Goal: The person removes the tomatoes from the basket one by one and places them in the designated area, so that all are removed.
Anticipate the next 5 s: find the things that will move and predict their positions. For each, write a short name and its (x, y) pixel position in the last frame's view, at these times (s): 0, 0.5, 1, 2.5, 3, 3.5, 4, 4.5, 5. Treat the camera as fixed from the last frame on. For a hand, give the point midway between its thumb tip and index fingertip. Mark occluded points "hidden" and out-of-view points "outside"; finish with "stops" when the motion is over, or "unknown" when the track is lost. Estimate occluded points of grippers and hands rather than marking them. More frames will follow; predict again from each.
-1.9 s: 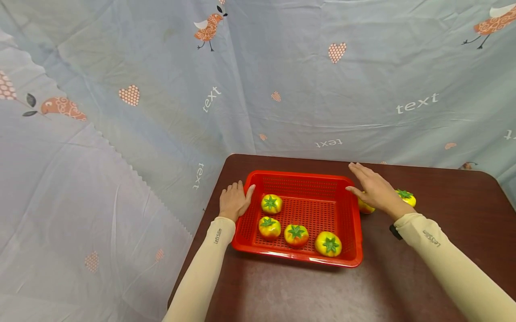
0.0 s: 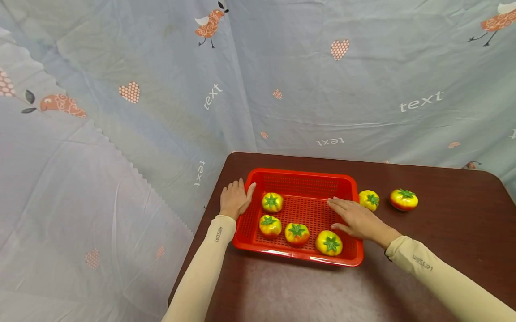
yellow-red tomato: (329, 243) (329, 243) (329, 243) (326, 241) (327, 237) (325, 221) (330, 205) (333, 197) (340, 189)
right hand: (318, 214) (315, 228) (317, 234) (314, 237) (315, 232) (313, 218) (318, 204) (322, 196) (329, 189)

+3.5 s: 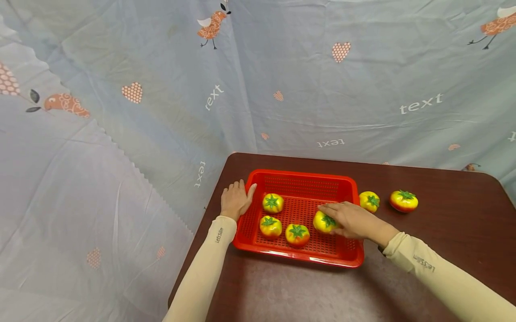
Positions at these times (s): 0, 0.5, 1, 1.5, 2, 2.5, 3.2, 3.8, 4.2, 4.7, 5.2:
yellow-red tomato: (326, 222) (331, 206) (334, 198) (341, 190) (351, 184) (367, 179) (395, 178) (421, 185) (431, 188) (440, 196) (438, 199)
right hand: (314, 219) (319, 205) (323, 197) (329, 190) (340, 183) (354, 178) (383, 177) (409, 182) (421, 186) (433, 194) (430, 198)

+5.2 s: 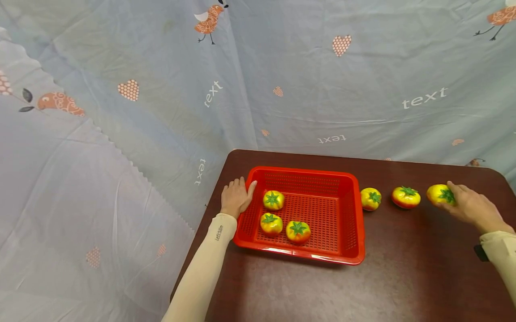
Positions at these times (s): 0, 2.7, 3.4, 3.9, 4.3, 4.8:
right hand: (433, 194) (428, 200) (428, 198) (426, 192) (414, 183) (399, 178)

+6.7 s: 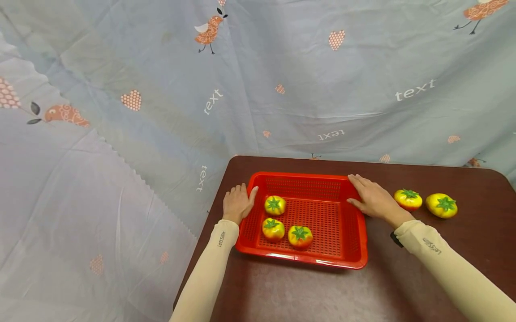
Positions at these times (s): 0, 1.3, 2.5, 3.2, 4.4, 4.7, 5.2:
yellow-red tomato: (300, 237) (300, 237) (300, 237) (299, 236) (296, 227) (299, 219) (300, 212)
right hand: (337, 188) (311, 203) (288, 226) (290, 234) (288, 227) (290, 218) (292, 213)

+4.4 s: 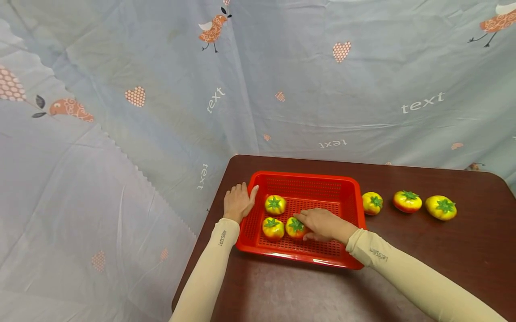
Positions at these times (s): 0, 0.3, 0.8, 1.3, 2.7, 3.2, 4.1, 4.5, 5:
yellow-red tomato: (297, 227) (299, 218) (301, 211) (304, 211) (332, 196) (340, 190) (350, 187) (361, 187) (375, 200)
right hand: (288, 226) (290, 217) (292, 212) (295, 211) (322, 196) (331, 191) (340, 188) (350, 189) (364, 201)

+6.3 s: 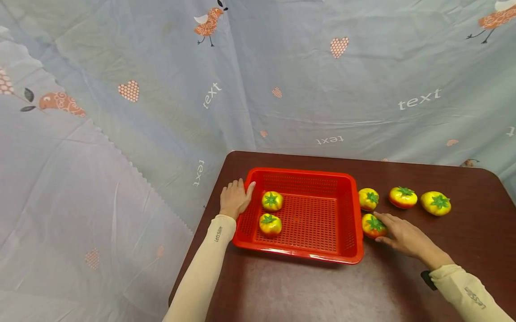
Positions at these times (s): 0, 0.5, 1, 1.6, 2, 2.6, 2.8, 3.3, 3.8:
right hand: (362, 226) (361, 230) (361, 230) (360, 228) (359, 227) (359, 226) (359, 225) (361, 213) (361, 199)

